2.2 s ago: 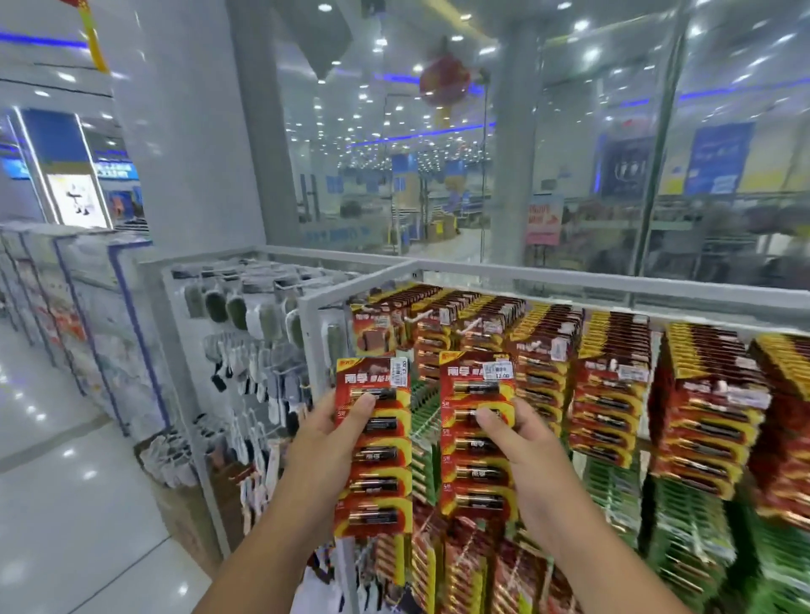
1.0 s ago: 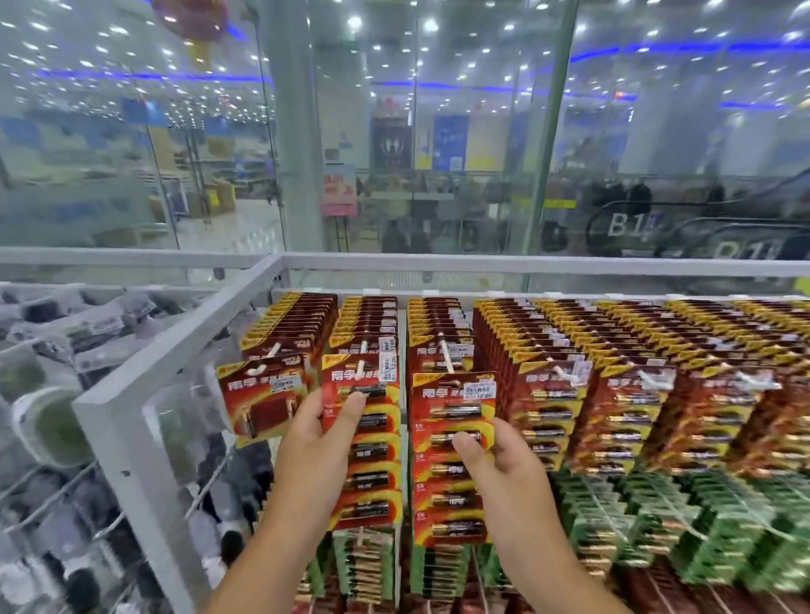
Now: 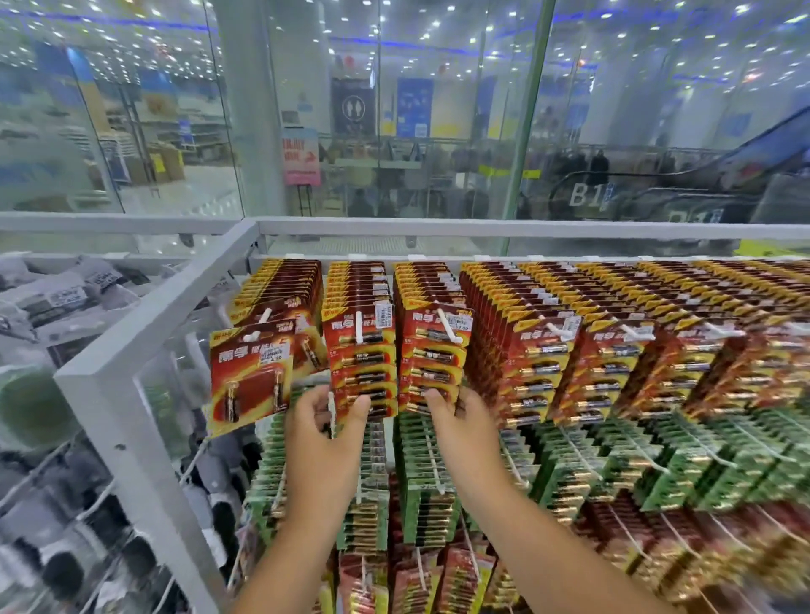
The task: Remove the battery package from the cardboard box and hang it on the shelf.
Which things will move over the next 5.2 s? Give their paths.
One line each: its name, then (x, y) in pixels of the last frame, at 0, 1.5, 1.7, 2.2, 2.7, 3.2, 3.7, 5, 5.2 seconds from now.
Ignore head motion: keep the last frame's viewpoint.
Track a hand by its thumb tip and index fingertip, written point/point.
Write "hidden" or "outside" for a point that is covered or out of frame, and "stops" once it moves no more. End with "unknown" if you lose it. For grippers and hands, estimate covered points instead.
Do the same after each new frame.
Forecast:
left hand: (363, 392)/(333, 383) outside outside outside outside outside outside outside outside
right hand: (431, 384)/(433, 385) outside outside outside outside outside outside outside outside

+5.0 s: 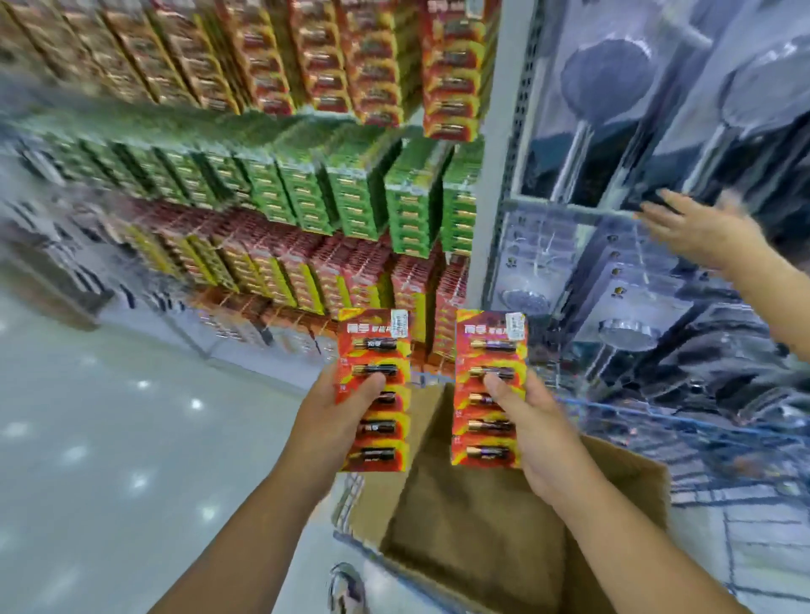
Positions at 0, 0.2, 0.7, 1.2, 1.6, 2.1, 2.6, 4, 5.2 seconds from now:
red and yellow battery pack: (375, 390) (257, 371) outside outside outside outside outside outside hidden
red and yellow battery pack: (489, 390) (377, 350) outside outside outside outside outside (15, 28) hidden
left hand: (376, 372)/(376, 360) (240, 351)/(243, 340) outside outside outside outside outside outside (157, 294)/(160, 285)
right hand: (489, 379)/(484, 365) (377, 338)/(377, 324) outside outside outside outside outside (8, 58)/(31, 50) (148, 399)/(167, 398)

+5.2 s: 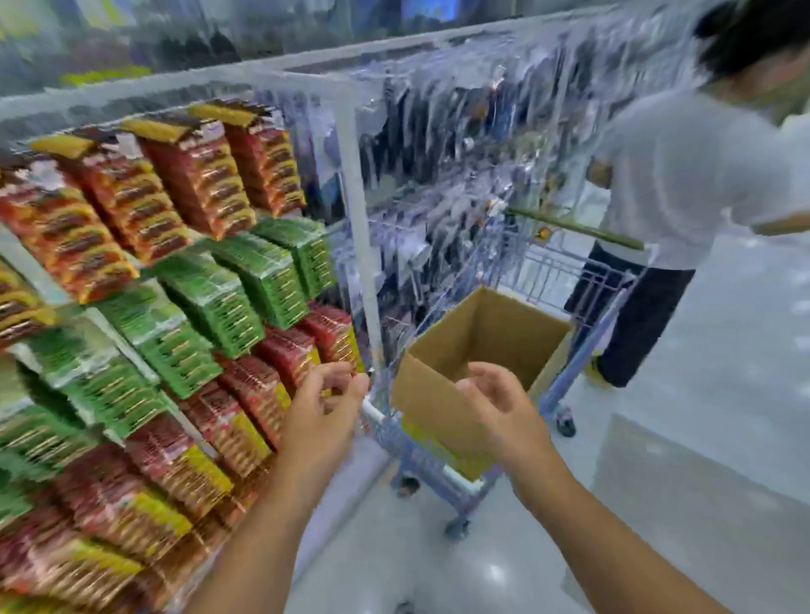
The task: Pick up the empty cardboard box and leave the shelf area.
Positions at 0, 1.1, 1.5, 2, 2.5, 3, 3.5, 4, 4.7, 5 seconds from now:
open cardboard box: (481, 373) (481, 373) (481, 373) (489, 366) (504, 333) (511, 350) (705, 582) hidden hidden hidden
left hand: (361, 375)/(356, 368) (445, 329)/(429, 333) (453, 361)/(436, 366) (453, 380)/(454, 387) (468, 351)/(457, 368) (590, 418)/(570, 455) outside unknown
right hand: (458, 387)/(462, 373) (514, 282)/(516, 279) (509, 303)/(510, 299) (526, 312)/(523, 314) (538, 262)/(543, 266) (504, 244)/(512, 248) (568, 394)/(576, 393) unknown

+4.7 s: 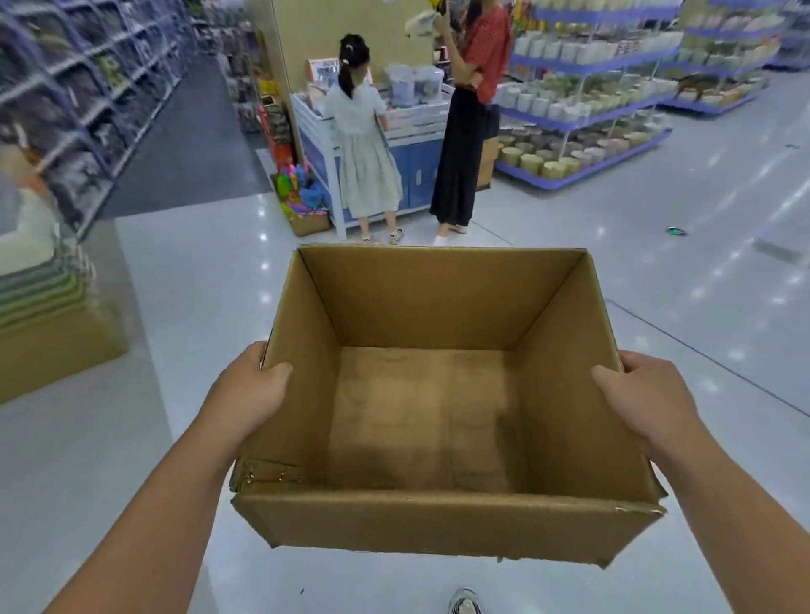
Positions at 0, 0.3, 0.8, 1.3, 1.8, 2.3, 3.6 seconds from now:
open cardboard box: (440, 405) (364, 331) (253, 275) (200, 233) (166, 219) (167, 256) (180, 291)
left hand: (285, 353)/(286, 350) (219, 302)/(221, 303) (123, 254)/(125, 256) (91, 209)/(93, 210) (77, 197)/(78, 203) (99, 245)/(100, 247) (123, 284)/(118, 285)
right hand: (595, 367)/(584, 383) (464, 259)/(461, 273) (308, 203)/(308, 210) (240, 171)/(239, 176) (197, 168)/(198, 172) (190, 214)/(188, 216) (200, 256)/(207, 256)

